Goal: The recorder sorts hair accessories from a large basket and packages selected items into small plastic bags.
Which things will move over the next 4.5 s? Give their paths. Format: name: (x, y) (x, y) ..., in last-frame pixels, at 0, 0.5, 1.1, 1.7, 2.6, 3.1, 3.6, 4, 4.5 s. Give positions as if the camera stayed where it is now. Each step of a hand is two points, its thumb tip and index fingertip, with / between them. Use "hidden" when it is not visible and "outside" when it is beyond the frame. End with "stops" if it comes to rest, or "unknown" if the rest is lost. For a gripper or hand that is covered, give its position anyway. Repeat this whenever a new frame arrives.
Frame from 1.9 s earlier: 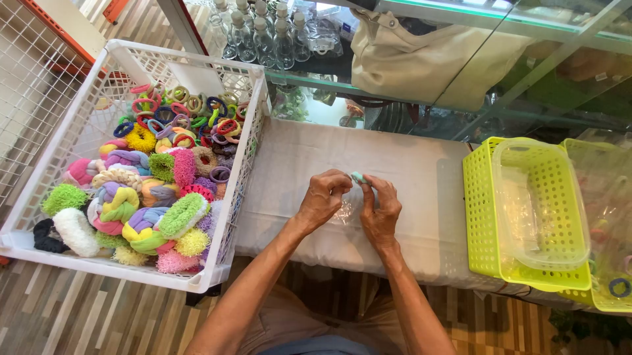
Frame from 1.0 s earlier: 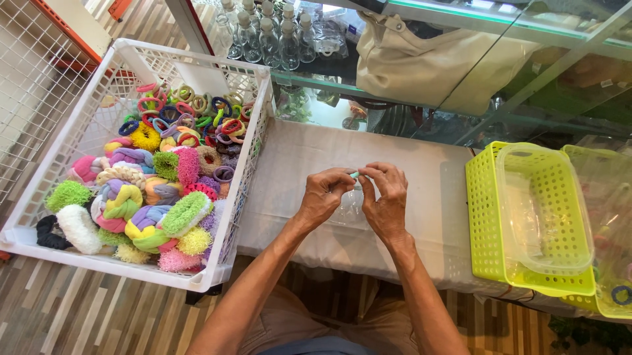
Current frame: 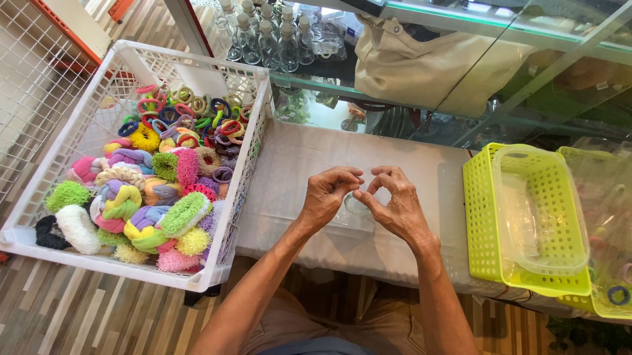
mint green hair tie: (353, 202) (357, 202) (360, 198) (382, 194) (515, 196) outside outside (608, 290) (608, 290)
small clear plastic bag: (353, 200) (357, 198) (360, 194) (380, 190) (528, 184) outside outside (620, 261) (616, 263)
left hand: (354, 184)/(357, 182) (351, 181)/(354, 177) (357, 188)/(347, 160) (349, 186)/(348, 180) (351, 195)/(351, 187) stops
right hand: (357, 196)/(370, 192) (368, 193)/(379, 166) (371, 195)/(374, 189) (397, 192)/(396, 185) (539, 196)/(538, 190) outside outside (605, 260)/outside (597, 258)/outside

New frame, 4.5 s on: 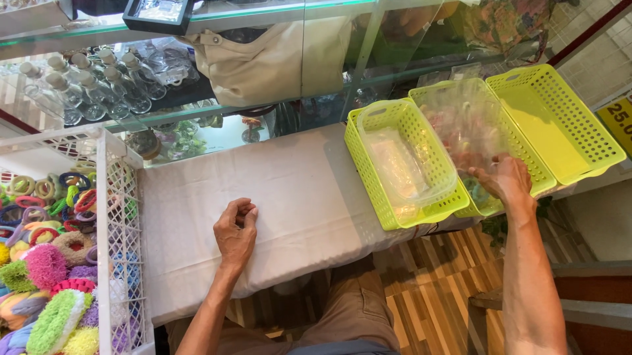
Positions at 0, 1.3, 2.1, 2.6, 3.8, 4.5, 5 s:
small clear plastic bag: hidden (399, 173) (396, 158) (330, 167) (230, 206) (260, 205) (255, 204)
left hand: (253, 209)/(250, 201) (253, 211)/(250, 201) (253, 210)/(249, 201) (254, 211)/(250, 202) (221, 200)/(223, 199) (245, 211)/(245, 207) (252, 222)/(254, 217)
right hand: (470, 172)/(496, 161) (404, 161)/(405, 162) (389, 138)/(391, 137) (321, 164)/(323, 160) (254, 202)/(265, 181) (267, 185)/(273, 182) (259, 204)/(267, 178)

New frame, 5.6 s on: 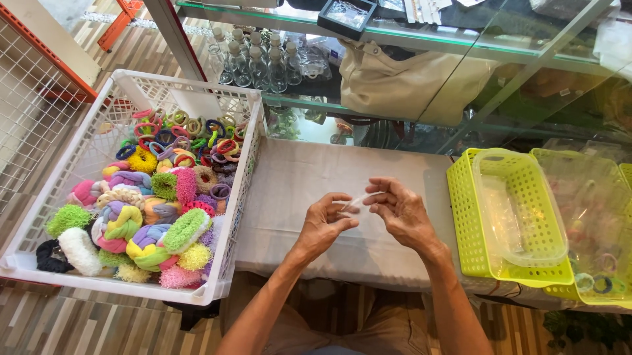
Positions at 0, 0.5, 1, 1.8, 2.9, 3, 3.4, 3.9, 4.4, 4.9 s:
small clear plastic bag: (357, 201) (346, 201) (351, 209) (340, 216) (342, 217) (345, 217) (337, 213) stops
left hand: (355, 220)/(351, 199) (346, 215)/(338, 208) (346, 213)/(348, 206) (334, 203)/(342, 205) (339, 211)/(334, 206) (339, 212)/(336, 208) (298, 207)/(297, 203) (194, 148)/(192, 145) (182, 158)/(184, 146) (181, 148)/(182, 145)
right hand: (372, 207)/(370, 182) (360, 211)/(362, 199) (354, 221)/(355, 218) (347, 216)/(346, 206) (349, 207)/(351, 203) (349, 208)/(350, 203) (345, 210)/(348, 207) stops

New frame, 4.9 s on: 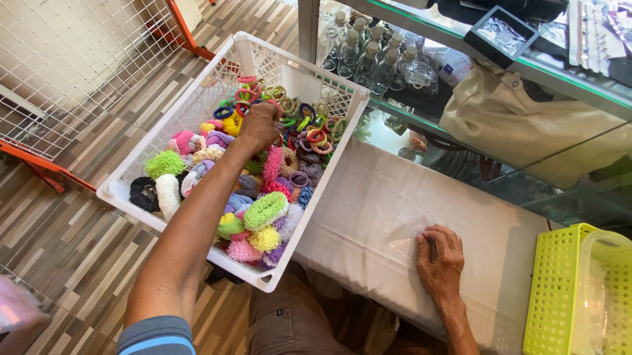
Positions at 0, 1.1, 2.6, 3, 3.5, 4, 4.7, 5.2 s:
small clear plastic bag: (409, 236) (409, 236) (427, 237) (428, 239) (429, 240) (430, 240) (433, 244) (438, 248)
lilac hair tie: hidden (443, 192) (440, 228) (447, 227) (446, 230) (442, 226) (442, 241) (442, 254)
left hand: (275, 121)/(277, 119) (443, 186)/(448, 184) (419, 227)/(425, 225) (426, 229)/(432, 231) (425, 233)/(432, 232) (434, 233)/(441, 233) (435, 236)/(442, 238) (445, 241)/(449, 243)
right hand: (421, 238)/(426, 235) (427, 234)/(432, 230) (445, 234)/(451, 228) (446, 232)/(446, 226) (451, 232)/(450, 227) (449, 233)/(451, 223) (439, 244)/(448, 236) (439, 263)/(449, 248)

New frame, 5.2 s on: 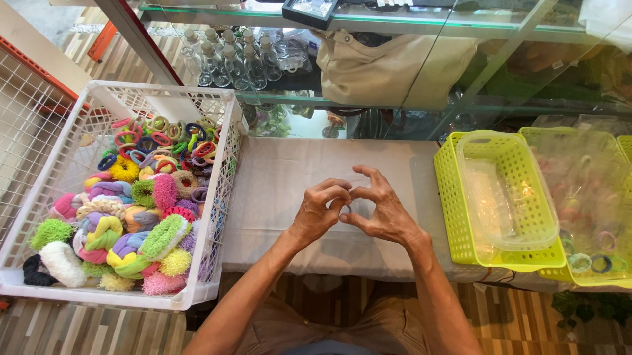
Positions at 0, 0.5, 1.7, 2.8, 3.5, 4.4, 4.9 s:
small clear plastic bag: (347, 207) (347, 207) (342, 206) (334, 201) (348, 209) (477, 196) outside
lilac hair tie: (345, 211) (346, 214) (345, 211) (340, 195) (351, 215) (443, 208) outside
left hand: (344, 199)/(347, 198) (345, 198)/(348, 198) (336, 201)/(320, 167) (334, 198)/(338, 189) (341, 206)/(342, 202) (354, 221)/(352, 213) (351, 222)/(349, 213)
right hand: (344, 220)/(348, 203) (349, 216)/(353, 204) (355, 208)/(358, 199) (333, 222)/(335, 203) (363, 207)/(363, 202) (454, 205)/(455, 198) outside

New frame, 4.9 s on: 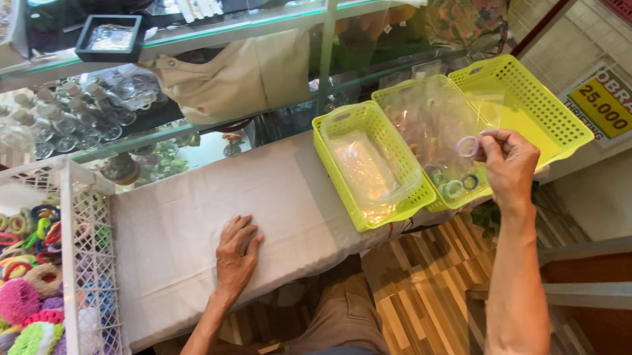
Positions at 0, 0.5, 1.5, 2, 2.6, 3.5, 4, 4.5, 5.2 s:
small clear plastic bag: (467, 130) (470, 146) (463, 155) (477, 159) stops
lilac hair tie: (467, 146) (476, 159) hidden hidden (485, 173) stops
small clear plastic bag: hidden hidden hidden hidden hidden (365, 160) (371, 157) (351, 142) (259, 222)
left hand: (259, 236)/(255, 228) (260, 235)/(255, 227) (257, 236)/(253, 227) (258, 235)/(253, 227) (258, 236)/(254, 227) (259, 236)/(255, 227) (259, 236)/(255, 227) (259, 228)/(254, 219) (242, 222)/(237, 216)
right hand: (486, 136)/(483, 133) (488, 151)/(509, 141) (462, 166)/(470, 162) (440, 167)/(462, 130) (362, 184)/(371, 170) (374, 153)/(374, 157) (380, 144)/(381, 142) (361, 144)/(355, 147) (282, 205)/(261, 216)

